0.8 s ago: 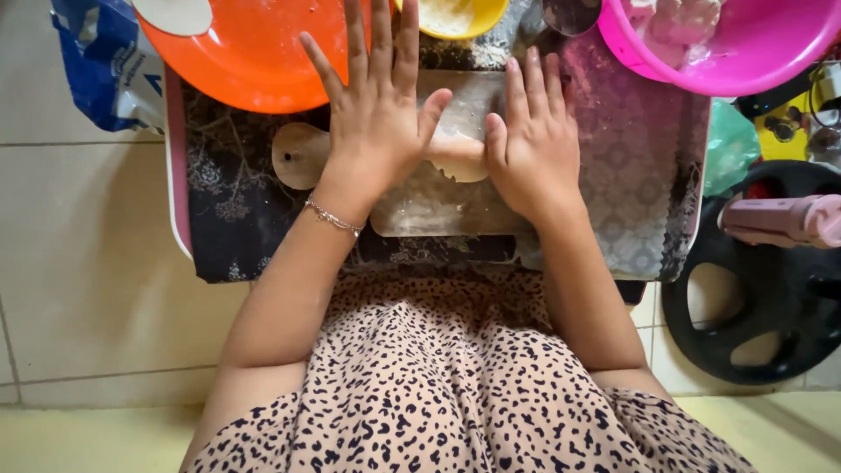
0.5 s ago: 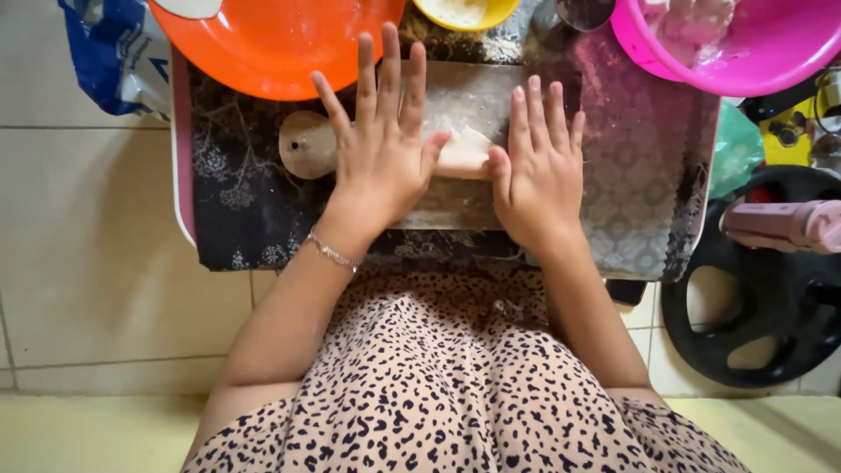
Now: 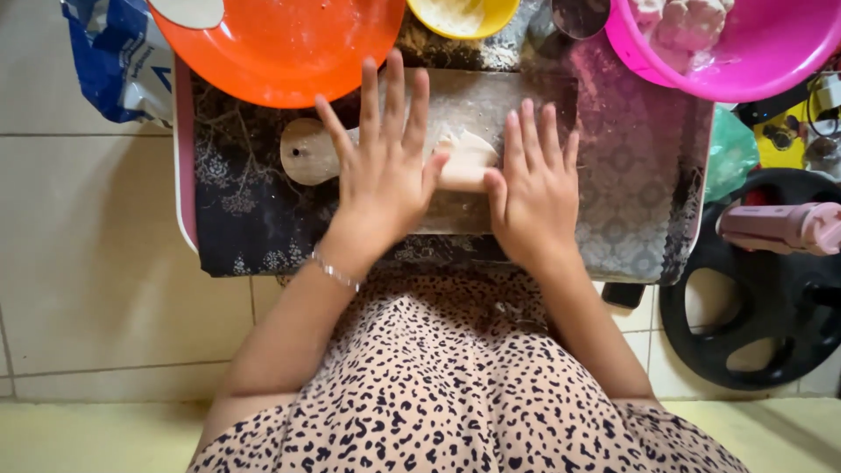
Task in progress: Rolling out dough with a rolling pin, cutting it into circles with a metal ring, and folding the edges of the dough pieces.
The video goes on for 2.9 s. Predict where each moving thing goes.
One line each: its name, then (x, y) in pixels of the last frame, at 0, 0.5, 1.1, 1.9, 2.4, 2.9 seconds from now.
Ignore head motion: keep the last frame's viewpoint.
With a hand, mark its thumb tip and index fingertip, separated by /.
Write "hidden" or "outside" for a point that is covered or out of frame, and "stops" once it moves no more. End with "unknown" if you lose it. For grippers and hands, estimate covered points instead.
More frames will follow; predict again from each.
wooden rolling pin: (463, 176) (461, 148) (462, 134) (548, 150) (626, 143) (578, 132)
left hand: (448, 144)/(420, 72) (448, 73)/(414, 0) (447, 62)/outside (371, 189)/(310, 110) (382, 204)/(313, 122) (387, 196)/(312, 114)
right hand: (490, 168)/(515, 114) (495, 103)/(511, 56) (493, 86)/(513, 42) (567, 163)/(581, 139) (617, 177)/(631, 156) (592, 176)/(612, 154)

